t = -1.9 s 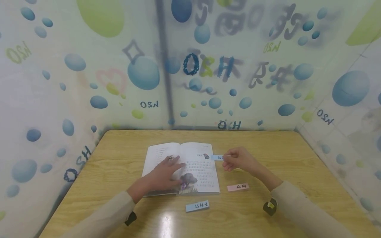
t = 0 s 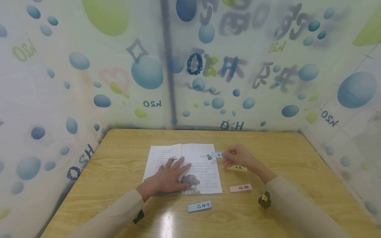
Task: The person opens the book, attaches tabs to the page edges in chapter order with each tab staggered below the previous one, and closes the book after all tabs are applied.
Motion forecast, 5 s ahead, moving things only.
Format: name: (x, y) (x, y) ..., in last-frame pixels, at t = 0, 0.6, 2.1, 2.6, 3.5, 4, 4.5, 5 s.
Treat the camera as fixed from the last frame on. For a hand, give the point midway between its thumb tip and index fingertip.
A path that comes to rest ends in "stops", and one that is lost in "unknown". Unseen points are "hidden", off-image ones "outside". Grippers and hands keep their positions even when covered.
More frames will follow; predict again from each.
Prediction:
right hand: (220, 157) (219, 154) (220, 156) (220, 157) (219, 157) (219, 157) (225, 154) (227, 162)

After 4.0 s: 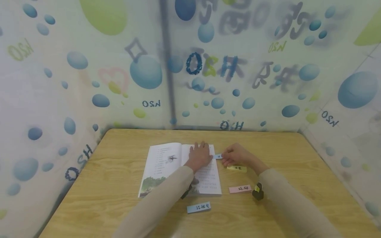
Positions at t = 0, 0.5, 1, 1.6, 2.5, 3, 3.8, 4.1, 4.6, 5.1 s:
light blue sticky tab: (218, 157) (220, 156) (220, 154) (220, 154) (220, 154) (220, 154) (220, 154) (219, 149) (195, 131) (167, 133)
left hand: (206, 150) (202, 159) (195, 177) (192, 185) (189, 186) (190, 185) (195, 181) (190, 178) (177, 172) (155, 160)
right hand: (219, 158) (224, 155) (227, 162) (216, 179) (207, 187) (208, 186) (216, 174) (226, 173) (214, 181) (208, 183)

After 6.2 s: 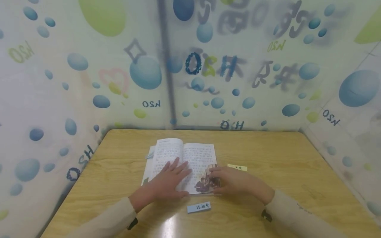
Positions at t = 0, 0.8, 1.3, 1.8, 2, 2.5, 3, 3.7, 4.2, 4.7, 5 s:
right hand: (207, 187) (209, 185) (208, 188) (208, 187) (208, 185) (209, 182) (216, 178) (220, 175) (218, 177) (210, 182) (208, 182)

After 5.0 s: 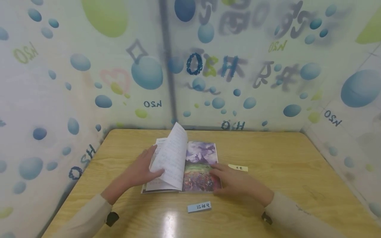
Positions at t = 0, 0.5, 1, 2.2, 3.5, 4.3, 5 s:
left hand: (157, 158) (157, 158) (178, 164) (184, 169) unknown
right hand: (208, 182) (208, 183) (207, 184) (209, 182) (228, 168) (237, 167) (229, 168)

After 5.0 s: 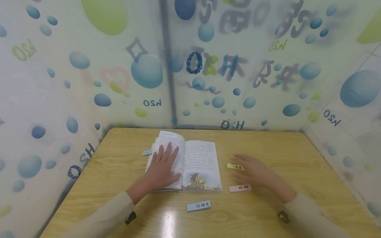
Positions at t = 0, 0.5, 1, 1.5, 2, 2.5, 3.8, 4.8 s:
left hand: (175, 161) (179, 167) (174, 167) (170, 166) (194, 175) (194, 176) (154, 161) (185, 168)
right hand: (229, 167) (211, 175) (203, 183) (204, 183) (207, 177) (217, 167) (223, 173) (204, 183)

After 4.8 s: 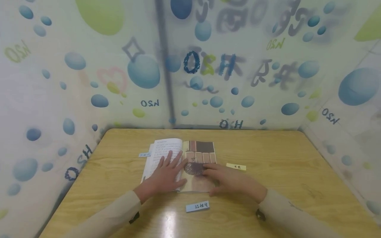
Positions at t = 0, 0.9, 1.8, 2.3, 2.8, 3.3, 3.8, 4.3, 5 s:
left hand: (183, 169) (179, 167) (196, 177) (189, 172) (167, 163) (153, 160) (149, 165) (162, 163) (180, 168)
right hand: (202, 184) (204, 182) (211, 172) (222, 172) (221, 173) (220, 174) (216, 176) (202, 183) unknown

